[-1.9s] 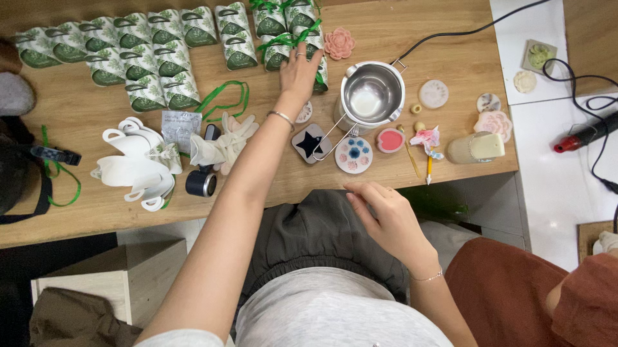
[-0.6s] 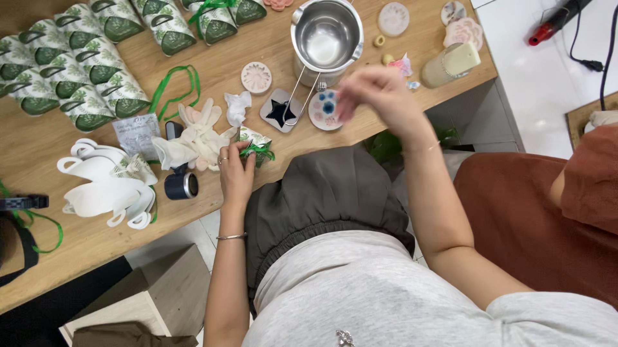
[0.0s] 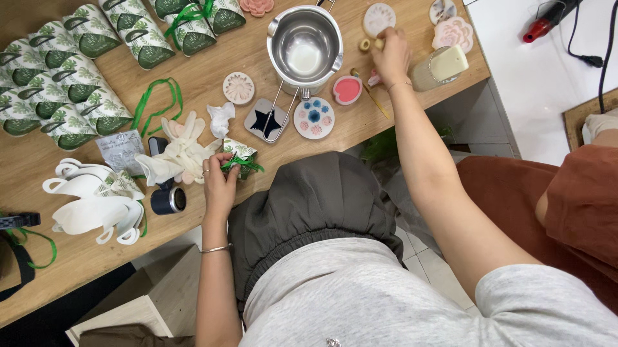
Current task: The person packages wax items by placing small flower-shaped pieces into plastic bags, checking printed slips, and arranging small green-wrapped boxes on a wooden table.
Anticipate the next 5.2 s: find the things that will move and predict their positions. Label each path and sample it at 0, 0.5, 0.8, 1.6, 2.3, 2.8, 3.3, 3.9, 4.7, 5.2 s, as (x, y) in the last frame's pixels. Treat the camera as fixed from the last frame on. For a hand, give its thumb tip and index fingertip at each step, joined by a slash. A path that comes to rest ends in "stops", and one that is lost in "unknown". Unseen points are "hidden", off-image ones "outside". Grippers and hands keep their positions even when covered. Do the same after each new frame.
small yellow wax piece: (379, 43) (356, 14) (304, 57) stops
small yellow wax piece: (365, 44) (365, 44) (365, 44) (365, 44) (365, 44) (365, 44) (324, 21) (330, 20) (262, 50) (262, 50)
pink and blue stained tissue: (375, 77) (375, 77) (375, 77) (389, 49) (381, 50) (363, 36) (355, 31) stops
right hand: (374, 48)/(376, 39) (352, 21)/(355, 14) (326, 18)/(329, 16) (391, 63)/(381, 53) (389, 66)/(392, 38) (386, 26)/(383, 16) (322, 33)/(322, 16) (321, 35)/(332, 19) (237, 154)/(230, 136) (314, 80)/(315, 86)

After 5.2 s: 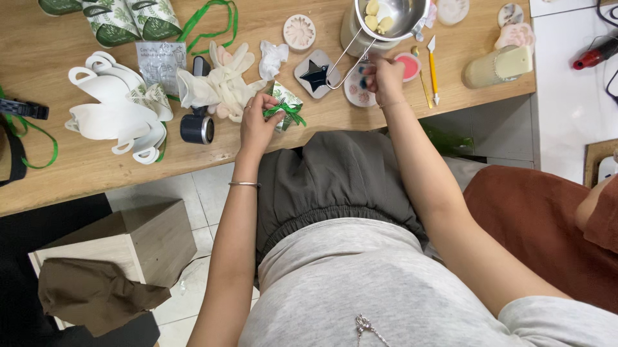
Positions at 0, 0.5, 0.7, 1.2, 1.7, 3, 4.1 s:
green leaf-print gift box: (286, 104) (284, 105) (283, 107) (285, 104) (281, 105) (290, 120) (288, 118)
green ribbon: (287, 112) (286, 112) (285, 114) (286, 112) (279, 99) (283, 99) (276, 97)
steel melting pot on heater: (389, 13) outside outside (356, 8) stops
left hand: (284, 114)/(273, 104) (283, 113)/(273, 104) (281, 115)/(271, 106) (284, 114)/(272, 105) (279, 107)/(273, 102) (278, 102)/(277, 113) (285, 112)/(276, 115)
right hand: (372, 56)/(370, 62) (364, 35)/(361, 41) (368, 26)/(366, 34) (309, 103)/(308, 93) (302, 73)/(299, 70) (287, 114)/(290, 98) (290, 104)/(294, 100)

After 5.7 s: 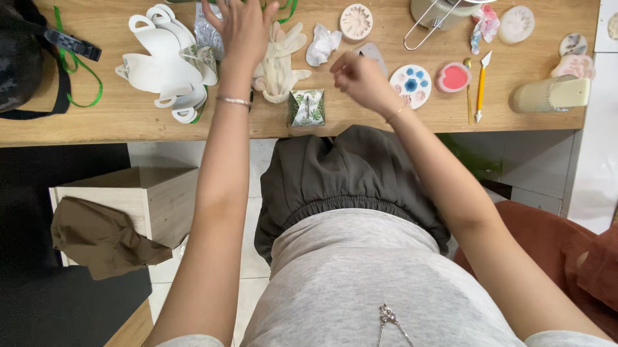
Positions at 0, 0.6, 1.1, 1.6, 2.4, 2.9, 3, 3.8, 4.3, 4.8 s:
green leaf-print gift box: (307, 108) (308, 113) (317, 106) (313, 113) (322, 104) (323, 111) (321, 112) (306, 131) stops
clear plastic bag with printed slip: hidden hidden hidden hidden (315, 103) (314, 109) (310, 106) (337, 104) (332, 108) (321, 103)
pastel floral wax wreath: hidden hidden hidden hidden (316, 105) (314, 110) (309, 107) (334, 106) (324, 110) (314, 104)
left hand: (281, 12)/outside (319, 128)/(298, 110) (319, 109)/(315, 92) (303, 132)/(306, 115) (324, 119)/(299, 95) (320, 121)/(300, 103) (316, 111)/(295, 101) (332, 103)/(327, 81) (322, 108)/(319, 82) (312, 101)/(308, 76)
right hand: (341, 77)/(336, 69) (312, 102)/(311, 98) (321, 95)/(329, 96) (311, 113)/(313, 96) (358, 82)/(353, 76) (357, 89)/(351, 84) (352, 90)/(348, 87) (362, 91)/(337, 82) (350, 103)/(334, 91) (360, 97)/(350, 86)

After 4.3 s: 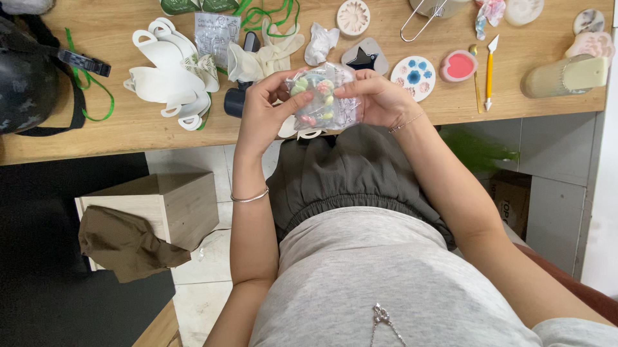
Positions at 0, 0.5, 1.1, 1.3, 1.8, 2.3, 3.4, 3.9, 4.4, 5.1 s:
clear plastic bag with printed slip: (323, 97) (311, 93) (322, 94) (320, 92) (326, 95) (283, 77) (318, 83) (307, 84) (327, 106) (267, 63)
pastel floral wax wreath: (314, 100) (304, 95) (317, 97) (316, 96) (323, 97) (411, 64) (409, 41) stops
left hand: (311, 98)/(307, 72) (300, 92)/(296, 67) (311, 91)/(299, 80) (309, 85)/(299, 77) (305, 85)/(295, 79) (271, 95)/(244, 74) (312, 105)/(308, 90) (301, 112)/(264, 68) (337, 137)/(313, 81) (267, 94)/(267, 74)
right hand: (340, 91)/(324, 80) (350, 84)/(340, 74) (342, 85)/(338, 81) (341, 85)/(334, 83) (343, 91)/(333, 84) (429, 58)/(420, 51) (346, 86)/(337, 74) (327, 96)/(325, 92) (343, 61)/(345, 70) (365, 56)/(370, 56)

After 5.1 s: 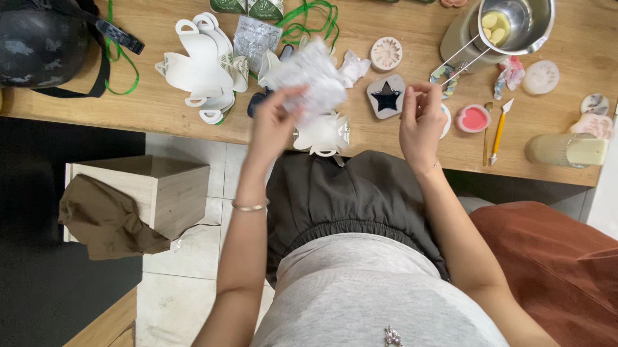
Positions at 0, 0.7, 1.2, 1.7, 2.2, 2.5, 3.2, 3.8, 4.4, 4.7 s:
green leaf-print gift box: (322, 133) (325, 137) (152, 82) (192, 83) (197, 85) stops
clear plastic bag with printed slip: (307, 80) (245, 40) stops
green leaf-print gift box: hidden outside outside outside outside outside (335, 17) (339, 139) (334, 134) (338, 132)
left hand: (300, 109)/(305, 90) (317, 143)/(297, 115) (133, 92)/(112, 84) (218, 93)/(162, 53) outside outside (334, 6)/(327, 0) (337, 134)/(335, 129) (329, 137)/(327, 139) (331, 130)/(333, 134)
right hand: (401, 92)/(406, 93) (353, 149)/(348, 134) (372, 127)/(375, 115) (367, 135)/(366, 126) (370, 144)/(369, 138) (371, 143)/(369, 138) (356, 153)/(353, 146) (349, 133)/(351, 119) (347, 144)/(344, 137) (346, 142)/(343, 129)

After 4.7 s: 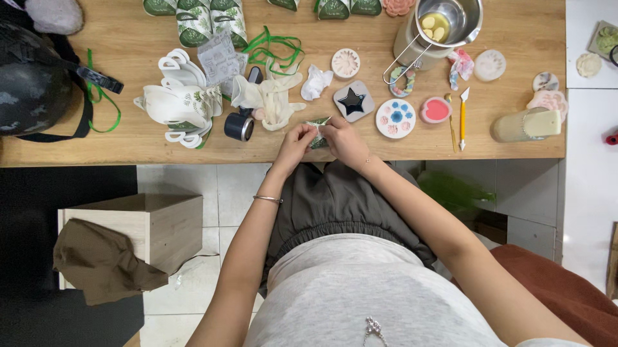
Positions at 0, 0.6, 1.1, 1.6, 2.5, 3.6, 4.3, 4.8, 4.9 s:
green leaf-print gift box: (318, 133) (323, 127) (319, 130) (317, 130) (325, 138) (340, 129) stops
plastic bag with cream wax flower and slip: hidden hidden hidden hidden (323, 129) (361, 112) (347, 118) (341, 112) (347, 116)
left hand: (312, 132)/(315, 136) (314, 125)/(313, 128) (316, 130)/(312, 128) (292, 139)/(290, 128) (320, 143)/(308, 120) (307, 97)/(310, 90) (332, 118)/(328, 108) (324, 111)/(318, 99) (330, 115)/(326, 104)
right hand: (326, 141)/(322, 129) (344, 126)/(343, 120) (324, 123)/(331, 122) (340, 126)/(339, 119) (325, 147)/(339, 120) (364, 113)/(354, 102) (372, 117)/(367, 115) (371, 119)/(352, 106) (362, 120)/(351, 108)

